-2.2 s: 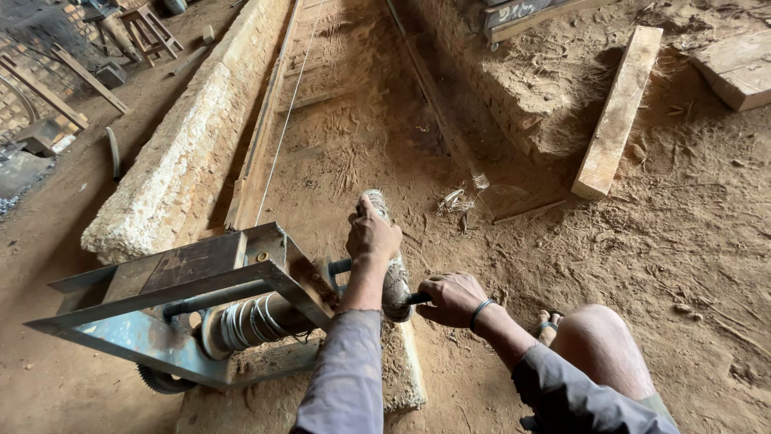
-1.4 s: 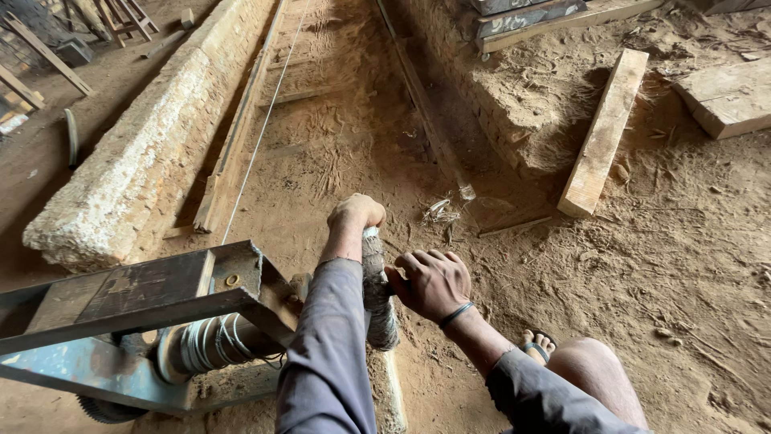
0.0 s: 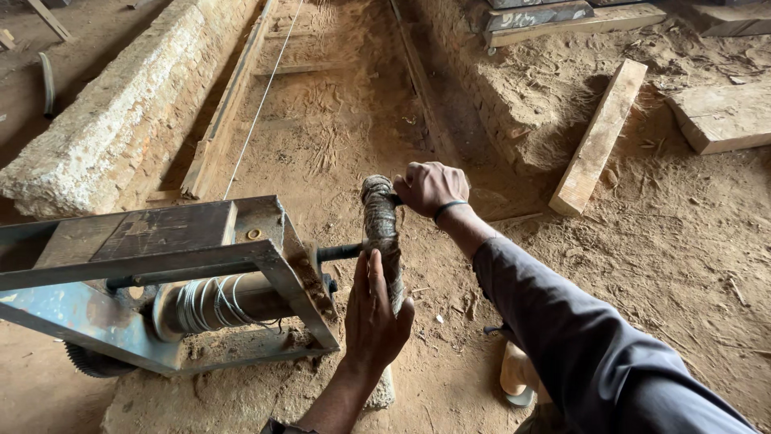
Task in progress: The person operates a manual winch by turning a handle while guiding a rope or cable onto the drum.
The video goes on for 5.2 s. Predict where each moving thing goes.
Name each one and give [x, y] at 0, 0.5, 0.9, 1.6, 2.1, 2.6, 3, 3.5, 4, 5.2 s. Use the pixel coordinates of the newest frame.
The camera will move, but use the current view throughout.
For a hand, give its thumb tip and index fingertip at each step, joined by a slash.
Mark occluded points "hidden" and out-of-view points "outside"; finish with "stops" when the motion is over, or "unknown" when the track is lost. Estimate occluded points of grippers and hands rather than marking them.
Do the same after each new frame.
left hand: [405, 293]/[371, 251] [402, 305]/[368, 252] [403, 306]/[368, 255] [413, 283]/[376, 241] [403, 238]/[371, 190] [405, 233]/[366, 195] [402, 233]/[362, 194] [396, 234]/[359, 197] [396, 232]/[357, 199] [415, 243]/[370, 205]
right hand: [399, 176]/[417, 190] [391, 168]/[406, 174] [390, 167]/[409, 175] [393, 177]/[410, 187] [401, 202]/[415, 210] [406, 226]/[416, 232] [408, 243]/[418, 248] [409, 258]/[414, 271] [409, 274]/[420, 282] [405, 287]/[421, 309]

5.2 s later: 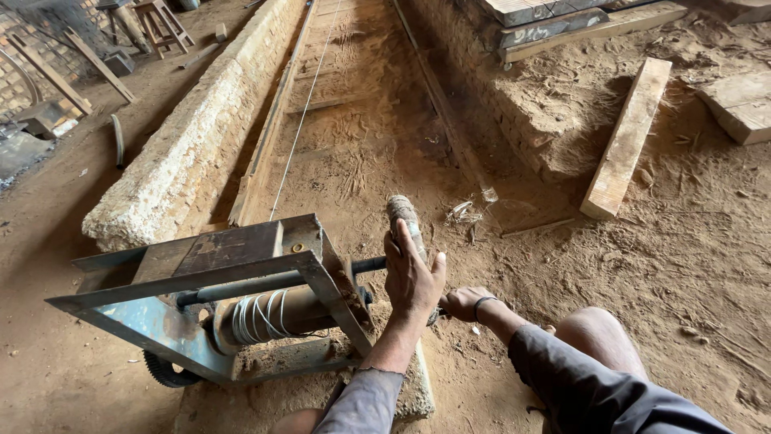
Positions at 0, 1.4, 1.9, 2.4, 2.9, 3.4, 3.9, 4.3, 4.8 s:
left hand: [439, 252]/[395, 219] [413, 229]/[388, 198] [412, 216]/[392, 201] [415, 217]/[403, 216] [421, 215]/[410, 219] [417, 185]/[399, 170] [426, 286]/[384, 259] [435, 293]/[406, 276] [437, 303]/[389, 264]
right hand: [435, 297]/[452, 319] [443, 314]/[456, 314] [481, 301]/[490, 306] [474, 275]/[478, 278] [480, 238]/[481, 245] [469, 225]/[472, 231] [463, 211]/[466, 216] [458, 202]/[463, 206] [451, 194]/[457, 197]

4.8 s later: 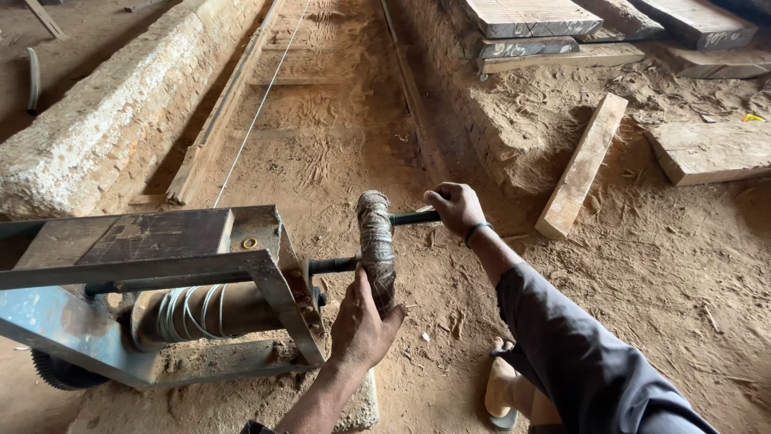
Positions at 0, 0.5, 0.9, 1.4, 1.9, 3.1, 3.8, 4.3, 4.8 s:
left hand: [402, 309]/[355, 263] [406, 307]/[357, 261] [411, 305]/[363, 259] [414, 304]/[376, 255] [414, 283]/[378, 240] [400, 242]/[381, 195] [389, 205]/[366, 186] [404, 276]/[363, 233] [399, 271]/[363, 224]
right hand: [427, 194]/[432, 198] [420, 183]/[424, 189] [418, 178]/[425, 188] [420, 179]/[426, 185] [419, 181]/[424, 185] [393, 208]/[400, 219] [386, 235]/[392, 239] [386, 237]/[387, 240] [388, 244]/[391, 250]

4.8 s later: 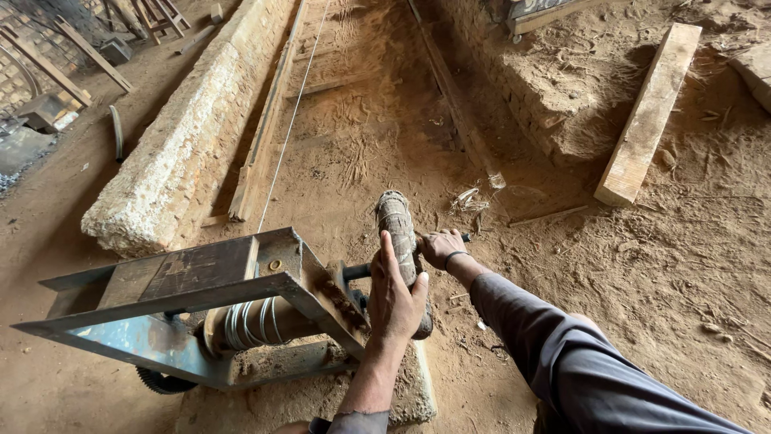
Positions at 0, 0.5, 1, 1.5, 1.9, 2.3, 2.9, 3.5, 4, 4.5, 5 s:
left hand: [423, 275]/[379, 233] [420, 268]/[379, 231] [414, 265]/[373, 234] [415, 266]/[371, 234] [416, 264]/[378, 236] [420, 257]/[379, 222] [403, 238]/[375, 195] [395, 227]/[378, 200] [397, 214]/[386, 210] [402, 214]/[392, 216] [390, 194]/[382, 193]
right hand: [420, 243]/[426, 248] [424, 259]/[432, 267] [425, 271]/[437, 285] [440, 293]/[448, 301] [437, 301]/[448, 316] [435, 310]/[440, 312] [435, 338]/[433, 314] [470, 322]/[487, 321] [464, 292]/[468, 299] [470, 263]/[467, 272] [465, 252]/[461, 266]

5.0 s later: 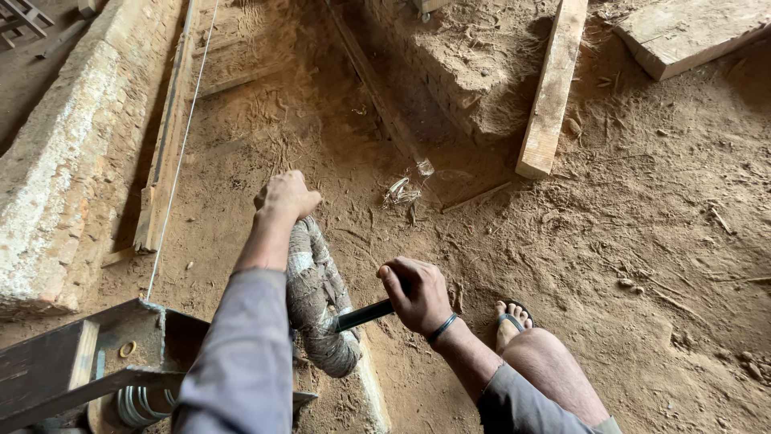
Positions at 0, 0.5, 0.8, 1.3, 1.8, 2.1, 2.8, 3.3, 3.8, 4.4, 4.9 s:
cloth-wrapped winch handwheel with black crank handle: [319, 295] [309, 289] [319, 293] [321, 289] [327, 287] [324, 288] [325, 285] [332, 282] [337, 281] [338, 277] [350, 292]
left hand: [306, 208]/[298, 208] [297, 324]/[299, 335] [322, 351]/[300, 347] [330, 351]/[350, 323] [340, 322]/[353, 345] [330, 310]/[363, 318] [359, 337]/[323, 304] [367, 343]/[314, 317] [379, 338]/[321, 311] [353, 301]/[312, 268] [337, 262]/[298, 222]
right hand: [384, 268]/[386, 281] [369, 242]/[372, 257] [373, 223]/[370, 231] [369, 217]/[371, 225] [326, 232]/[357, 245] [319, 220]/[353, 232] [319, 197]/[353, 211] [322, 196]/[355, 208] [331, 200]/[359, 209] [344, 212]/[373, 221] [359, 244]/[384, 253]

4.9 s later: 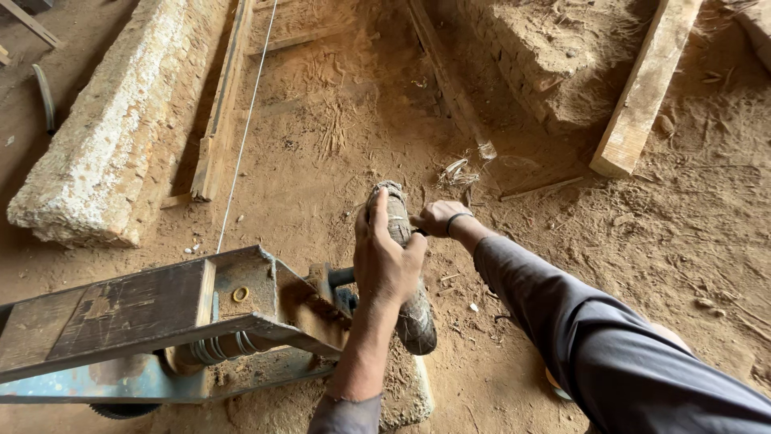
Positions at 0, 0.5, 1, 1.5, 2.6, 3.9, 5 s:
cloth-wrapped winch handwheel with black crank handle: [404, 268] [402, 262] [399, 259] [395, 260] [382, 272] [390, 272] [388, 264]
left hand: [408, 236]/[371, 190] [417, 229]/[367, 189] [404, 232]/[369, 195] [402, 232]/[362, 199] [379, 232]/[343, 187] [383, 208]/[373, 213] [456, 289]/[459, 255]
right hand: [411, 221]/[434, 233] [419, 237]/[437, 247] [418, 259]/[439, 279] [422, 284]/[442, 306] [414, 322]/[423, 329] [469, 284]/[467, 290] [469, 238]/[455, 237]

